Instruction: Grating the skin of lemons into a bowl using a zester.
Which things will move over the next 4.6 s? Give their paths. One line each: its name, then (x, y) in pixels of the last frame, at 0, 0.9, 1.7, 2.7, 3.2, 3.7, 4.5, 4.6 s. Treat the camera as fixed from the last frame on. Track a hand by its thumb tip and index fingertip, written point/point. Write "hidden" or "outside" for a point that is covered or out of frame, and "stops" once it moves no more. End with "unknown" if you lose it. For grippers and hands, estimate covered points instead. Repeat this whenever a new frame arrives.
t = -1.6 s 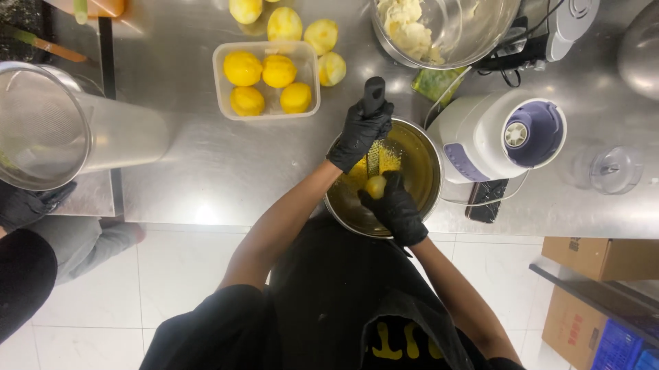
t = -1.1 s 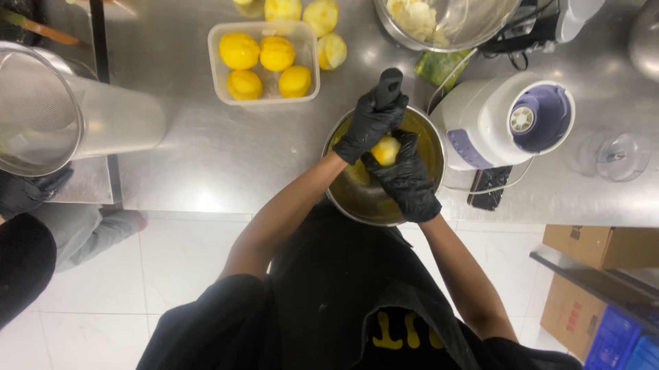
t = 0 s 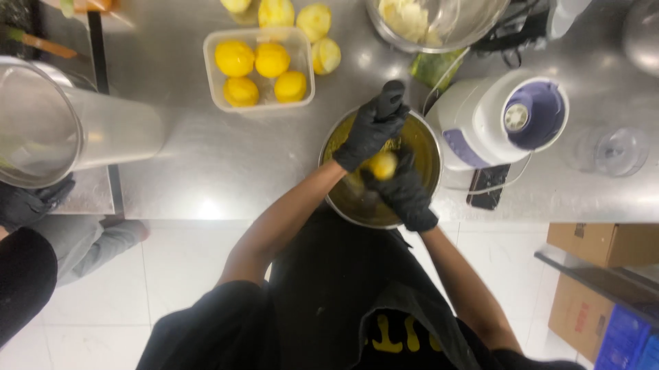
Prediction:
partly zested lemon: (382, 165) (399, 172) (430, 174) (381, 156) (404, 165) (421, 172) (387, 161) (378, 153)
black-handled zester: (379, 139) (369, 126) (381, 129) (360, 125) (378, 136) (391, 164) (363, 129) (364, 126)
steel bowl with lemon zest: (380, 168) (380, 168) (387, 163) (364, 164) stops
left hand: (402, 121)/(403, 102) (382, 95)/(379, 95) (390, 111)/(392, 99) (377, 101)/(386, 64) (414, 99)/(412, 95) (415, 162)/(417, 138) (385, 93)/(379, 91) (387, 95)/(378, 96)
right hand: (365, 177)/(396, 148) (402, 171)/(413, 147) (437, 186)/(426, 140) (377, 160)/(380, 139) (411, 160)/(406, 152) (431, 164)/(428, 156) (370, 168)/(396, 138) (358, 161)/(388, 127)

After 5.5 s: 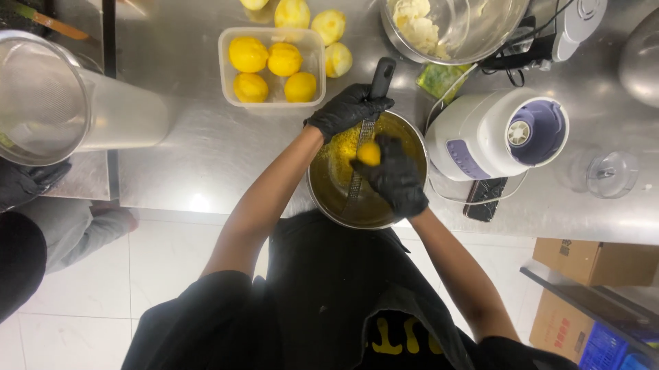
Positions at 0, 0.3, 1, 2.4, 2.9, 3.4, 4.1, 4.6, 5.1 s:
partly zested lemon: (369, 154) (362, 166) (367, 151) (370, 148) (401, 182) (388, 162) (361, 164) (363, 167) (368, 153)
left hand: (390, 100)/(380, 114) (391, 101)/(383, 108) (390, 99)/(381, 111) (387, 99)/(379, 111) (379, 97)/(382, 101) (387, 104)/(382, 105) stops
right hand: (354, 162)/(377, 127) (343, 180)/(369, 148) (348, 158)/(376, 128) (353, 156)/(386, 126) (426, 169)/(395, 163) (377, 172)/(393, 134) (346, 173)/(372, 140) (344, 180)/(367, 148) (355, 162)/(379, 132)

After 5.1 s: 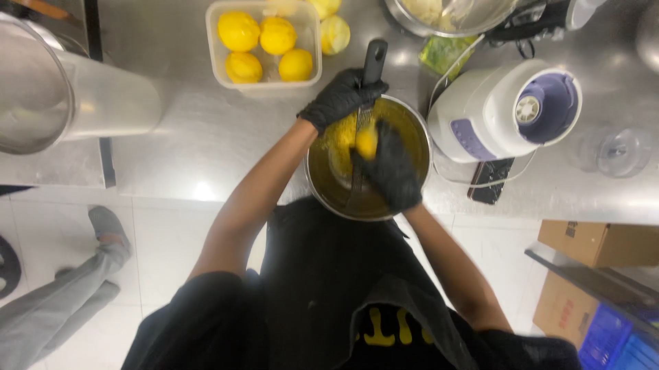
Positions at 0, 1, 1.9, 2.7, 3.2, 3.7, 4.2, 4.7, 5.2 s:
partly zested lemon: (367, 142) (368, 136) (367, 170) (382, 154) (362, 162) (370, 134) (364, 167) (373, 141) (381, 178)
right hand: (353, 151)/(377, 119) (351, 148)/(384, 114) (348, 183)/(370, 153) (369, 164)/(383, 124) (344, 171)/(373, 141) (354, 142)/(354, 122) (347, 179)/(374, 146) (352, 155)/(392, 123) (385, 175)/(382, 162)

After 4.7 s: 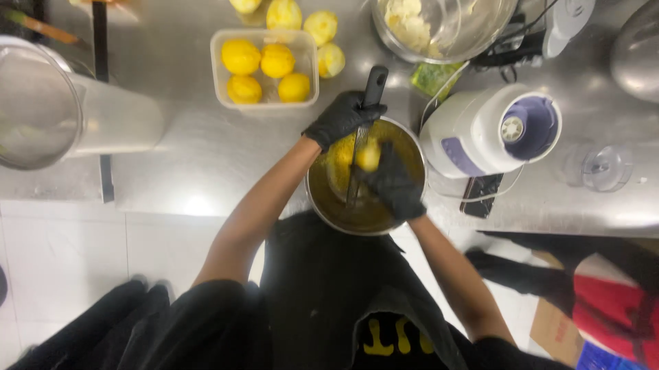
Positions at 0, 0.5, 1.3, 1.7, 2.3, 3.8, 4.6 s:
partly zested lemon: (369, 156) (377, 192) (373, 152) (360, 173) (364, 155) (359, 183) (372, 184)
right hand: (348, 170)/(387, 140) (381, 188)/(378, 176) (354, 155)/(386, 129) (345, 179)/(367, 155) (344, 162)/(371, 136) (343, 194)/(368, 166) (355, 190)/(375, 158)

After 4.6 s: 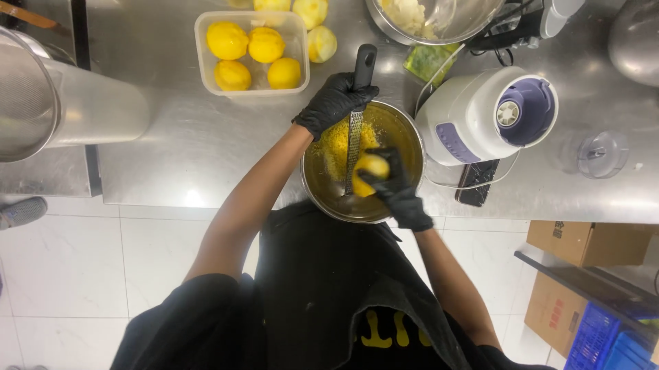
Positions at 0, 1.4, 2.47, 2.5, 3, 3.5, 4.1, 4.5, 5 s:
partly zested lemon: (370, 174) (374, 148) (354, 160) (357, 148) (361, 160) (364, 157) (357, 173) (388, 177) (365, 124)
right hand: (352, 179)/(373, 147) (384, 148)/(382, 142) (339, 165)/(363, 132) (340, 157)/(366, 124) (347, 165)/(368, 142) (349, 165)/(370, 140) (345, 183)/(362, 160) (409, 163)/(387, 151) (341, 131)/(384, 97)

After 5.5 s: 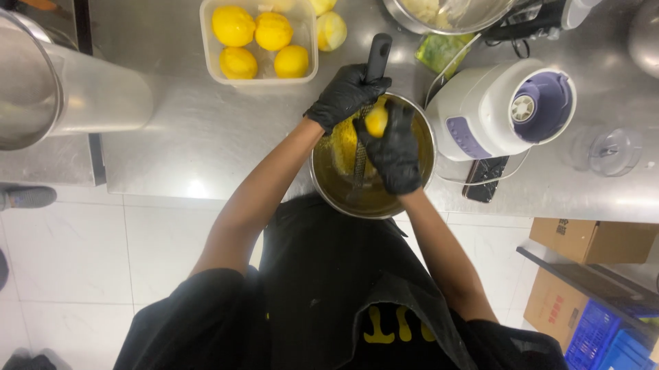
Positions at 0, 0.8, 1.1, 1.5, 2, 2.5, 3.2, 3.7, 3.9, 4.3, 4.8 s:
partly zested lemon: (376, 120) (361, 161) (361, 164) (361, 171) (394, 181) (392, 151) (369, 152) (367, 148) (366, 142) (364, 160) (372, 120)
right hand: (358, 125)/(387, 102) (346, 168)/(368, 147) (347, 167)/(369, 145) (344, 180)/(366, 153) (419, 162)/(406, 154) (434, 121)/(398, 117) (352, 152)/(376, 131) (346, 153)/(374, 126) (346, 158)/(371, 138) (349, 165)/(373, 142) (347, 165)/(369, 146)

